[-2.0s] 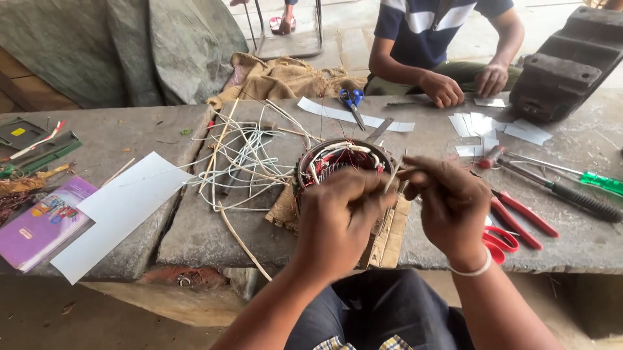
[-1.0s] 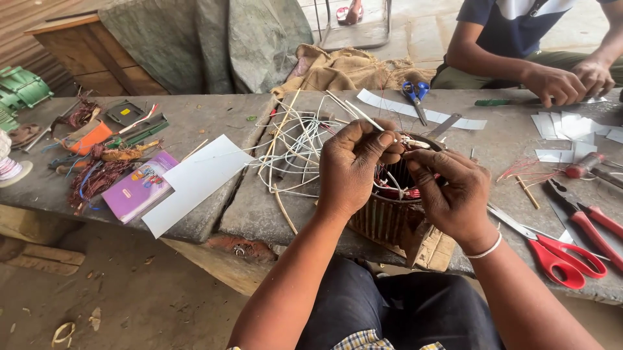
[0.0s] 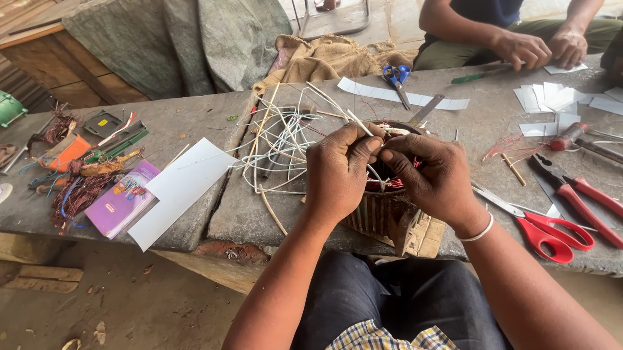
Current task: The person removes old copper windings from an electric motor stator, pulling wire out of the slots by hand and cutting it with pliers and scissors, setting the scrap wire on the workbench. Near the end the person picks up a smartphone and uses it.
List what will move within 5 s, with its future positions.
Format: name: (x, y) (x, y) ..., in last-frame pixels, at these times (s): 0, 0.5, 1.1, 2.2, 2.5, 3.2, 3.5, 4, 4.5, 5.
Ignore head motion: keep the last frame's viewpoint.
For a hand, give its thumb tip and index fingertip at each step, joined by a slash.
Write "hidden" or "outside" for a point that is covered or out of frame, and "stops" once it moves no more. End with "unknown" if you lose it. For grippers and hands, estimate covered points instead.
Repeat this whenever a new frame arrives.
short white insulation sleeve: (361, 124) (368, 134) (369, 124) (356, 126) (376, 135) (387, 148) (400, 146) hidden hidden hidden
left hand: (377, 137)/(380, 134) (393, 146)/(387, 145) (391, 134)/(390, 132) (376, 140)/(379, 137) (391, 148)/(391, 144) (406, 155)/(397, 150) (414, 156)/(400, 152) (380, 143)/(383, 157) (394, 143)/(391, 149) (393, 142)/(387, 159)
right hand: (385, 155)/(385, 146) (389, 160)/(383, 153) (398, 157)/(400, 144) (384, 159)/(387, 146) (394, 161)/(397, 154) (399, 166)/(402, 142) (400, 165)/(405, 133) (399, 135)/(397, 132) (409, 123)/(417, 131) (406, 125)/(417, 138)

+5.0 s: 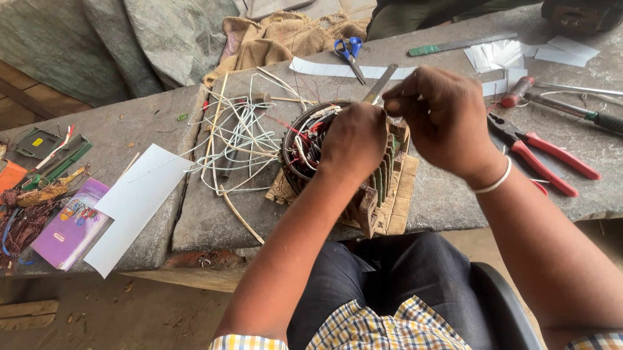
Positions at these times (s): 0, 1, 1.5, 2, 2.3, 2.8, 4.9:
red-handled scissors: (538, 187) (538, 187) (443, 194) (391, 187) (395, 167) (389, 170) (392, 143)
copper lead wire strands: hidden hidden hidden (363, 234) (367, 216) (349, 191) hidden
left hand: (376, 115)/(372, 133) (330, 156)/(339, 148) (322, 169)/(323, 164) (324, 186)/(331, 180) (326, 184)/(330, 172) (320, 177)/(325, 168) unknown
right hand: (393, 93)/(406, 105) (442, 153)/(444, 145) (420, 173)/(416, 162) (366, 192)/(366, 183) (340, 203)/(344, 181) (331, 201)/(339, 182) (323, 206)/(318, 189)

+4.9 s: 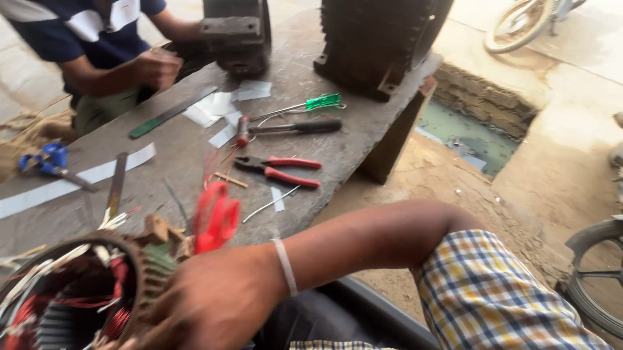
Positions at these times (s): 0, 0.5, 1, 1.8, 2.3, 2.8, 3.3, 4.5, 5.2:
red-handled scissors: (214, 228) (203, 235) (247, 278) (227, 257) (181, 231) (215, 310) (234, 328) hidden (226, 329)
copper lead wire strands: hidden hidden hidden outside (196, 341) (177, 330) hidden hidden (142, 328)
right hand: outside/(161, 345) (175, 344)/(153, 330) outside/(180, 343) outside (162, 345)/(150, 347) (172, 344)/(178, 313) (180, 328)/(181, 312) (129, 297)/(117, 283) (179, 313)/(170, 287)

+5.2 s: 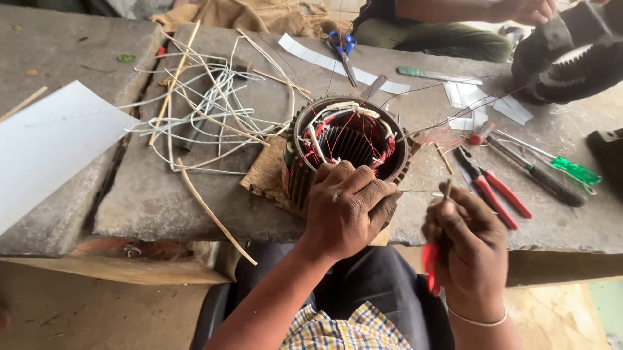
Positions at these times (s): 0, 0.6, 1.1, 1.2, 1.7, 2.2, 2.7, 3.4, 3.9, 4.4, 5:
red-handled scissors: (435, 248) (451, 236) (467, 195) (474, 200) (470, 251) (501, 240) (405, 252) (492, 207) (531, 192) (491, 207) (448, 223)
copper lead wire strands: (419, 192) (410, 209) (407, 210) (411, 212) (414, 207) (426, 203) (437, 219) (419, 223) (420, 234) (464, 200) (432, 211)
left hand: (401, 196)/(395, 190) (380, 199)/(386, 191) (386, 202)/(393, 196) (384, 206)/(395, 198) (395, 203)/(396, 198) (394, 203)/(392, 200) (399, 206)/(400, 202) (401, 209)/(399, 200) (407, 215)/(403, 206) (413, 209)/(405, 200) (414, 209)/(405, 203)
right hand: (438, 206)/(435, 186) (414, 217)/(416, 197) (405, 229)/(391, 207) (409, 233)/(393, 216) (417, 223)/(420, 204) (464, 230)/(471, 205) (402, 211)/(415, 203) (426, 226)/(428, 209) (436, 253)/(436, 241) (424, 237)/(421, 220) (436, 224)/(436, 205)

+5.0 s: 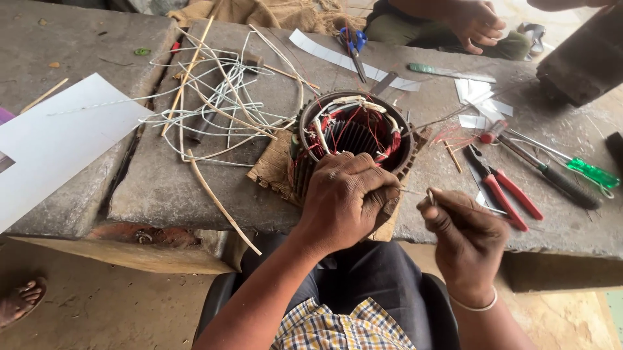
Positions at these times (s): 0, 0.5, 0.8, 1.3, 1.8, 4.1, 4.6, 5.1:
red-handled scissors: (435, 206) (430, 262) (400, 252) (417, 268) (412, 243) hidden hidden hidden
copper lead wire strands: (419, 193) (423, 189) (460, 198) (461, 210) (437, 203) hidden hidden hidden
right hand: (423, 207)/(424, 189) (427, 214)/(431, 204) (403, 196)/(409, 193) (436, 198)/(440, 205) (410, 201)/(423, 194) (319, 240)/(307, 219) unknown

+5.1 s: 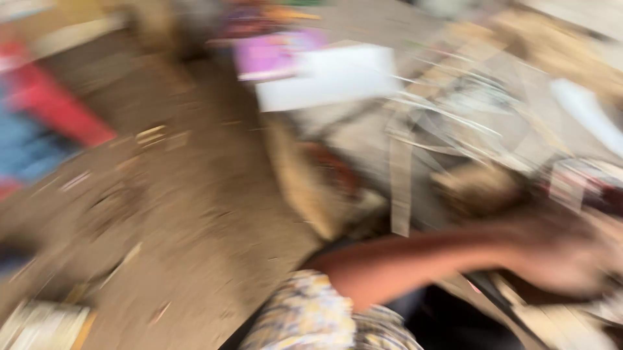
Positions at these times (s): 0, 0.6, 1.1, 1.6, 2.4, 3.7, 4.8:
right hand: (534, 310)/(537, 287) outside outside outside outside outside outside

